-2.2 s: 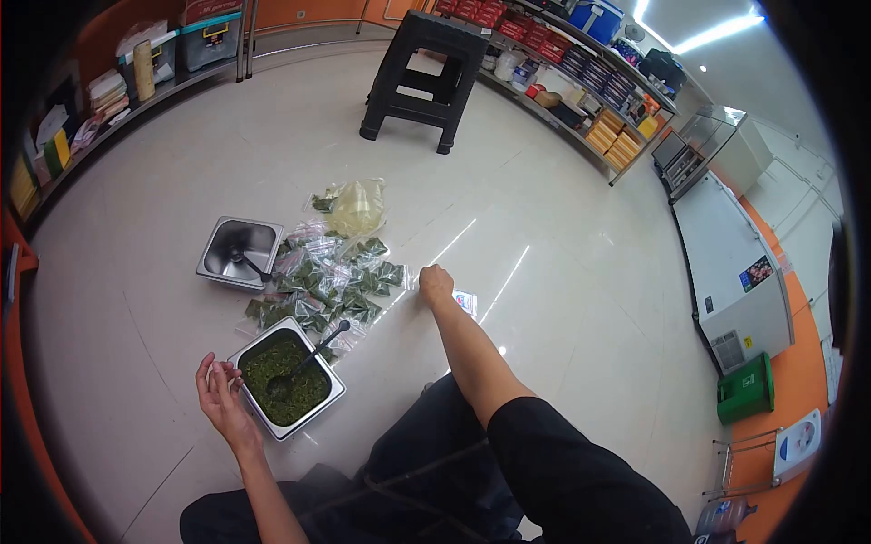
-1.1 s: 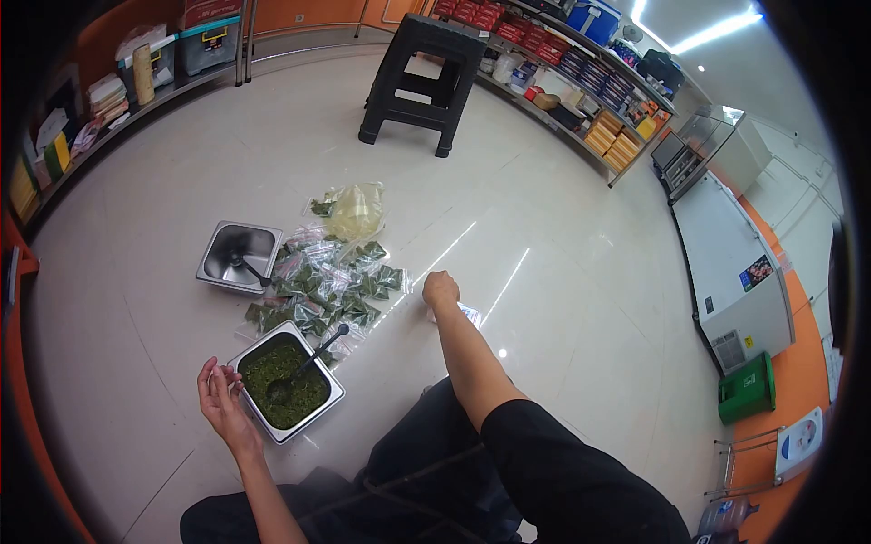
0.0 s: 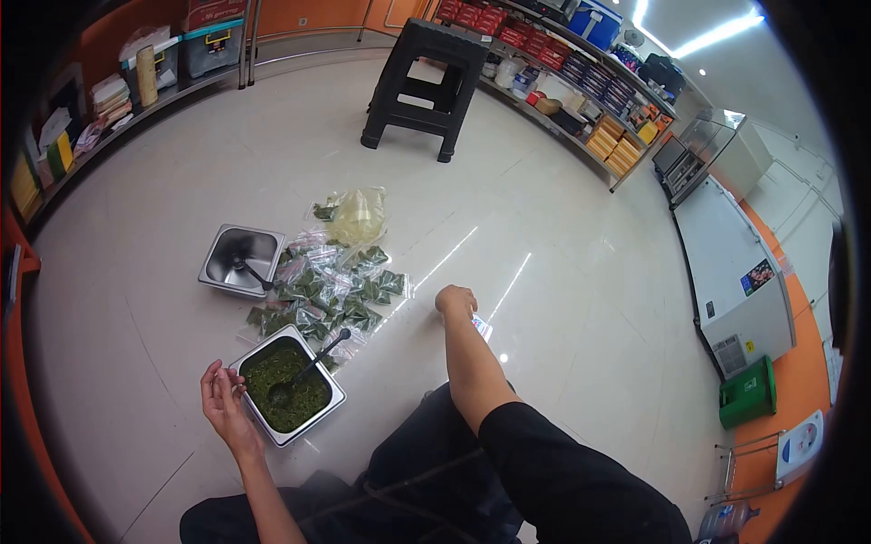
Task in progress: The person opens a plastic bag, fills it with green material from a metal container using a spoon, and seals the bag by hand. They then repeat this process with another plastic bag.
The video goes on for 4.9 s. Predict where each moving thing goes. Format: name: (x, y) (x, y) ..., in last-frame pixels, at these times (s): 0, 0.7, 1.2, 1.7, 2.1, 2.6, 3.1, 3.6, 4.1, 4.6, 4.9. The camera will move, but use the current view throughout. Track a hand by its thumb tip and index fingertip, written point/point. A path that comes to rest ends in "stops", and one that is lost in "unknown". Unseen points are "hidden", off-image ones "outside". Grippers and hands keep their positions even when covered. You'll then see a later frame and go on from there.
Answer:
small clear zip bag: hidden hidden hidden hidden (398, 265) (305, 377) (301, 369) (270, 365) (262, 374) (260, 379) (267, 379)
packet of zip bags: (476, 325) (476, 324) (474, 325) (470, 321) (465, 319) (457, 318) stops
left hand: (219, 372)/(220, 361) (221, 371)/(222, 361) (222, 372)/(221, 361) (225, 369)/(226, 360) (249, 371)/(250, 361) (289, 386)/(291, 374) (291, 390)/(284, 379) (268, 379)/(272, 377) (263, 376)/(268, 374) (261, 375)/(266, 378) (271, 377)/(275, 380)
right hand: (446, 298)/(456, 297) (448, 293)/(453, 291) (448, 297)/(451, 295) (444, 286)/(451, 281) (395, 253)/(403, 247) (308, 344)/(309, 345) (303, 331)/(299, 326) (289, 386)/(277, 372) (282, 386)/(266, 369) (284, 386)/(270, 365) (304, 388)/(286, 371)

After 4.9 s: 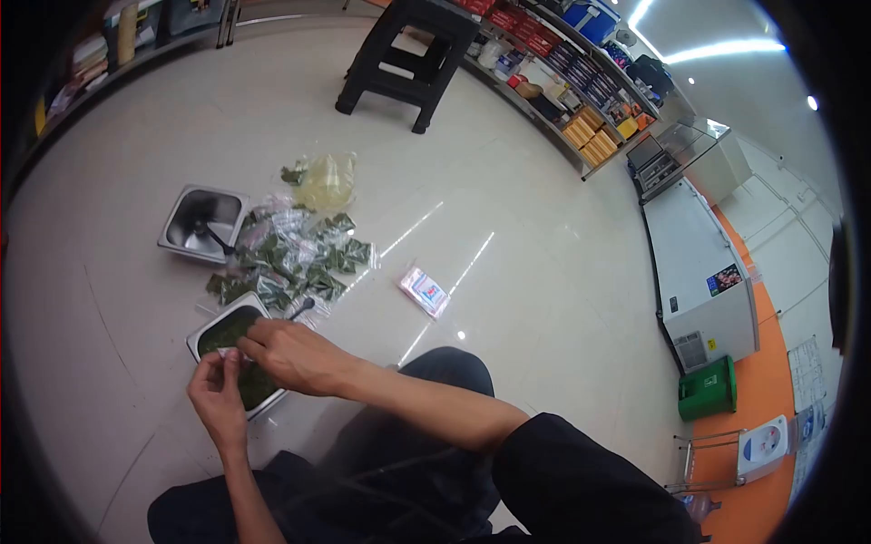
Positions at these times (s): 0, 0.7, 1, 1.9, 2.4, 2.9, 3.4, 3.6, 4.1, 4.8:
black long-handled spoon: (295, 314) (295, 314) (295, 314) (295, 314) (295, 314) (295, 314) (257, 352) (248, 362) (248, 343) (237, 362)
small clear zip bag: (227, 354) (231, 356) (234, 361) (215, 349) (226, 356) (234, 363) (190, 375) (184, 372) (194, 371) (200, 369)
left hand: (231, 350)/(235, 355) (241, 353)/(243, 357) (242, 354)/(246, 355) (219, 357)/(234, 372) (243, 362)/(243, 376) (263, 375)/(238, 350) (205, 354)/(197, 361) (194, 354)/(193, 359) (209, 354)/(208, 362) (217, 351)/(215, 355)
right hand: (266, 363)/(247, 344) (255, 360)/(252, 350) (250, 357)/(250, 349) (245, 375)/(235, 357) (243, 360)/(256, 353) (245, 392)/(243, 382) (257, 340)/(250, 308) (268, 346)/(253, 313) (278, 324)/(274, 325) (275, 356)/(279, 354)

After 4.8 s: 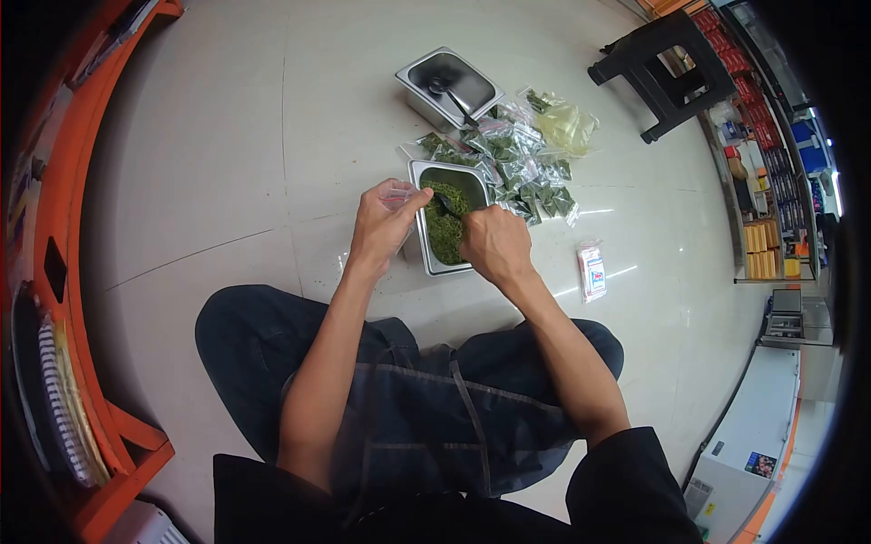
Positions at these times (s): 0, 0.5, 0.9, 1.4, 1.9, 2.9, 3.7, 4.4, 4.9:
black long-handled spoon: (456, 215) (465, 214) (465, 213) (471, 208) (484, 209) (483, 208) (486, 211) (471, 205) (480, 198)
small clear zip bag: (397, 199) (405, 199) (400, 200) (390, 197) (383, 195) (396, 203) (428, 213) (429, 215) (423, 207)
left hand: (431, 193)/(420, 196) (437, 195)/(427, 197) (432, 190)/(423, 195) (424, 189)/(414, 196) (412, 188)/(400, 196) (416, 205)/(397, 207) (424, 222)/(426, 195) (439, 220)/(431, 178) (447, 210)/(418, 166)
right hand: (474, 235)/(478, 236) (480, 224)/(482, 224) (482, 221)/(479, 219) (480, 213)/(473, 206) (496, 211)/(497, 210) (498, 211)/(493, 216) (502, 212)/(497, 211) (481, 211)/(477, 202) (497, 212)/(488, 194)

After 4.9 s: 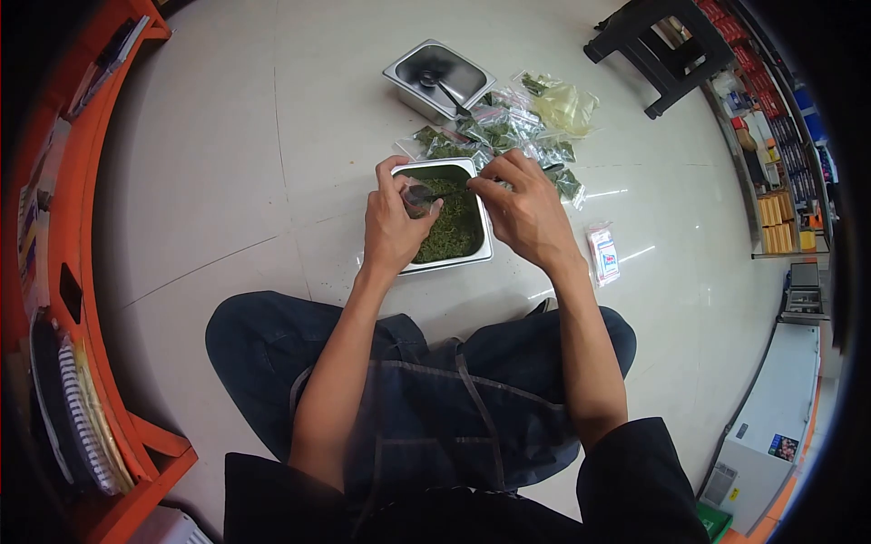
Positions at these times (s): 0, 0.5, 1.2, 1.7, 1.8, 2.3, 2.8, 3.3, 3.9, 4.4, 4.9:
black long-handled spoon: (471, 188) (477, 180) (475, 179) (472, 182) (473, 180) (473, 180) (477, 179) (465, 188) (484, 192) (505, 196) (505, 196)
small clear zip bag: (415, 203) (415, 198) (413, 198) (411, 197) (413, 195) (410, 195) (409, 197) (391, 186) (453, 182) (465, 183) (453, 192)
left hand: (440, 203)/(406, 162) (445, 200)/(403, 159) (450, 201)/(402, 157) (447, 197)/(398, 154) (447, 197)/(397, 153) (445, 197)/(396, 153) (444, 196)/(394, 152) (435, 181)/(371, 152) (442, 187)/(432, 159) (449, 192)/(443, 167) (434, 184)/(433, 182)
right hand: (490, 201)/(478, 183) (495, 196)/(482, 175) (498, 195)/(484, 172) (495, 193)/(482, 175) (495, 194)/(481, 174) (496, 192)/(483, 173) (493, 185)/(486, 174) (469, 191)/(470, 181) (477, 176)/(476, 169) (495, 170)/(493, 168) (476, 185)/(479, 181)

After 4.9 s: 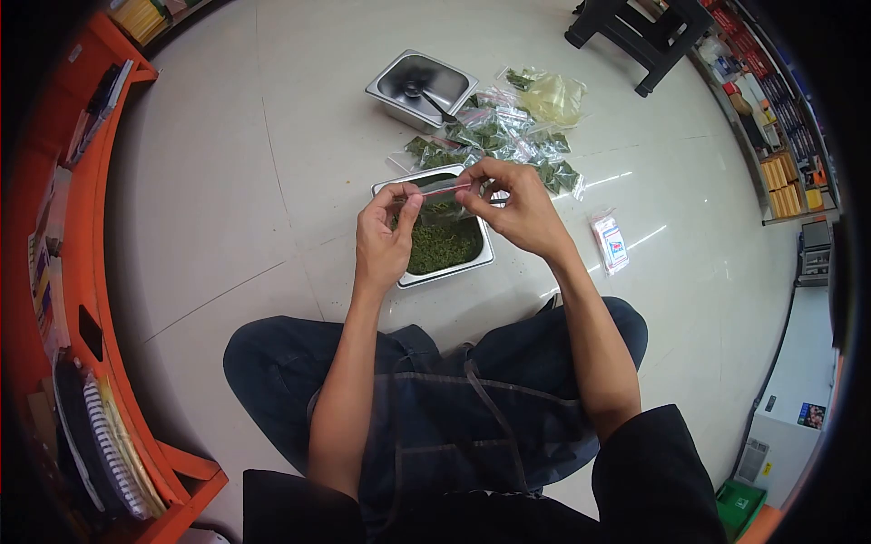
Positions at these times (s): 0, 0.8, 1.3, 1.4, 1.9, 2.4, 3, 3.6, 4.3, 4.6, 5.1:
left hand: (422, 197)/(422, 194) (436, 208)/(432, 204) (435, 210)/(432, 206) (435, 209)/(432, 206) (435, 212)/(432, 208) (430, 209)/(430, 200) (422, 201)/(422, 199) (425, 203)/(424, 200) (424, 205)/(425, 201) (424, 195)/(421, 174) (373, 182)/(390, 177)
right hand: (462, 193)/(465, 188) (454, 206)/(457, 202) (457, 207)/(460, 200) (455, 208)/(458, 201) (448, 213)/(450, 201) (453, 205)/(456, 198) (456, 199)/(460, 195) (461, 202)/(458, 194) (463, 189)/(461, 184) (476, 188)/(473, 184) (598, 121)/(606, 115)

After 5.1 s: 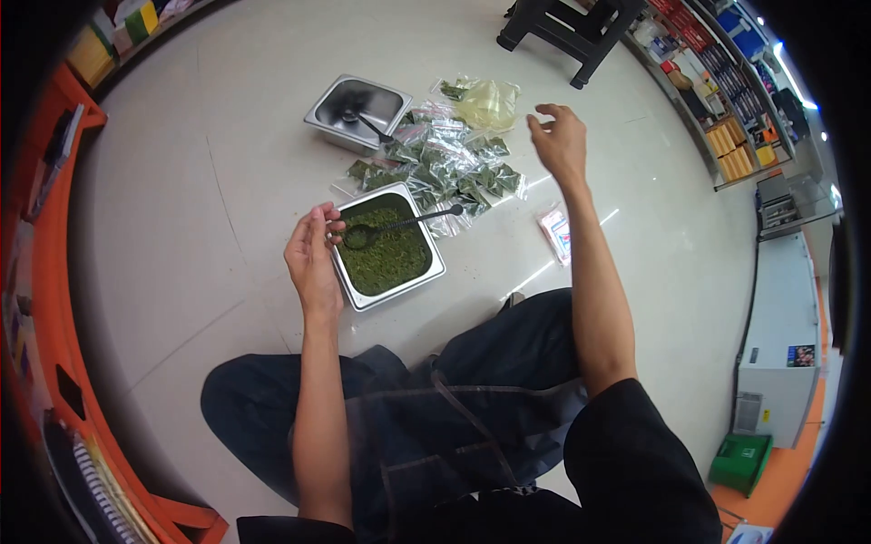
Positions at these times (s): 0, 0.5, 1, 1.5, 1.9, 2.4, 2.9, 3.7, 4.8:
packet of zip bags: (557, 235) (557, 235) (559, 241) (535, 205) (534, 201) (540, 202) (546, 212) (543, 212) (517, 219)
left hand: (317, 211)/(332, 204) (318, 209)/(337, 206) (317, 210)/(334, 208) (315, 208)/(337, 208) (317, 209)/(336, 208) (318, 210)/(336, 208) (318, 209)/(337, 207) (319, 207)/(340, 208) (385, 227)/(395, 217)
right hand: (530, 120)/(538, 114) (553, 218)/(550, 206) (551, 212)/(557, 214) (542, 198)/(531, 193) (539, 195)/(533, 186) (536, 198)/(545, 196) (533, 205)/(539, 196) (534, 187)/(543, 188) (393, 230)/(399, 215)

